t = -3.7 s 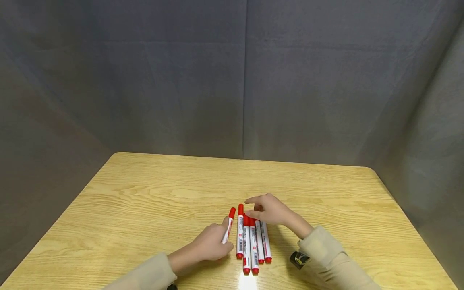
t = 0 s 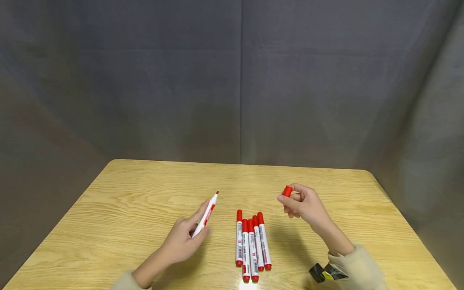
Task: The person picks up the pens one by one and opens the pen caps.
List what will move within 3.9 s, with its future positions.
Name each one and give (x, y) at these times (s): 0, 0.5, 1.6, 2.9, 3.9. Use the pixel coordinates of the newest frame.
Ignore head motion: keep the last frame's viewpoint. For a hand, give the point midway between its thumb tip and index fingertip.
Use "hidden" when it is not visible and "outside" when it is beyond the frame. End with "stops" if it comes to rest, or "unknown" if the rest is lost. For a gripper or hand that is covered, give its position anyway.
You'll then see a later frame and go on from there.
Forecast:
white marker pen with red end: (203, 221) (188, 215) (158, 201) (156, 206) (155, 208)
red pen cap: (286, 193) (290, 194) (301, 197) (309, 197) (305, 197)
left hand: (212, 210) (196, 205) (168, 192) (163, 198) (162, 192)
right hand: (279, 196) (281, 198) (291, 193) (299, 193) (298, 194)

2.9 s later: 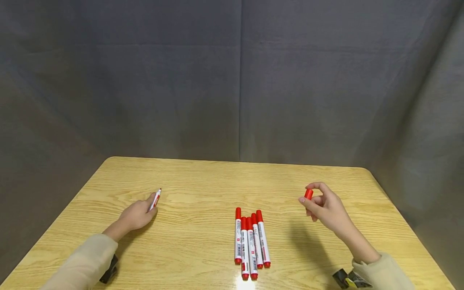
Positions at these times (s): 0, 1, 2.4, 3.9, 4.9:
red pen cap: (308, 195) (304, 195) (303, 198) (302, 203) (302, 205)
left hand: (162, 196) (160, 190) (205, 205) (233, 222) (238, 224)

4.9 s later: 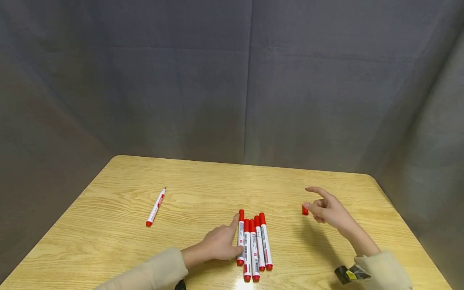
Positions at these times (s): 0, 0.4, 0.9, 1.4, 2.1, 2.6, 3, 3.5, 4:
white marker pen with red end: (241, 238) (236, 237) (233, 233) (236, 228) (244, 226) (248, 227) (248, 226) (248, 221) (239, 239)
red pen cap: (241, 215) (242, 216) (239, 213) (243, 205) (252, 202) (260, 201) (259, 198) (261, 195) (306, 175)
left hand: (241, 225) (237, 227) (235, 224) (238, 218) (247, 216) (251, 216) (252, 215) (253, 212) (246, 227)
right hand: (300, 193) (296, 194) (288, 198) (276, 195) (259, 193) (253, 195) (253, 194) (255, 190) (296, 166)

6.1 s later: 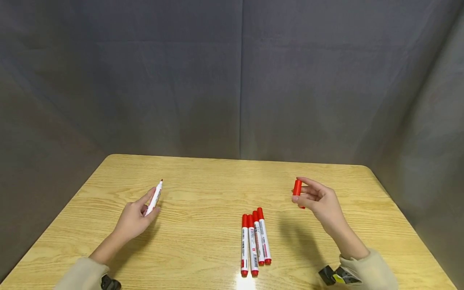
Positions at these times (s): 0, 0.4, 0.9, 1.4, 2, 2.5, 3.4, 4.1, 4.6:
red pen cap: (297, 188) (299, 188) (301, 188) (306, 189) (314, 190) (312, 194) (308, 201) stops
left hand: (163, 195) (158, 192) (161, 194) (164, 197) (169, 193) (177, 192) (187, 196) (218, 216) (232, 227)
right hand: (292, 185) (294, 186) (297, 186) (301, 186) (308, 187) (306, 190) (303, 198) (304, 193) (302, 193)

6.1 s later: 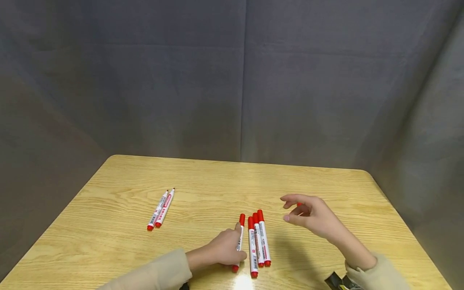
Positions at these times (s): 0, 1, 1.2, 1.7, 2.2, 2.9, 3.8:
white marker pen with red end: (239, 242) (248, 232) (250, 233) (251, 228) (255, 245) (237, 234) (195, 215)
red pen cap: (242, 219) (253, 207) (256, 206) (257, 199) (273, 185) (280, 187) (281, 191)
left hand: (242, 232) (249, 224) (251, 224) (255, 217) (257, 234) (245, 221) (205, 205)
right hand: (279, 205) (256, 202) (252, 201) (251, 193) (265, 180) (273, 181) (274, 185)

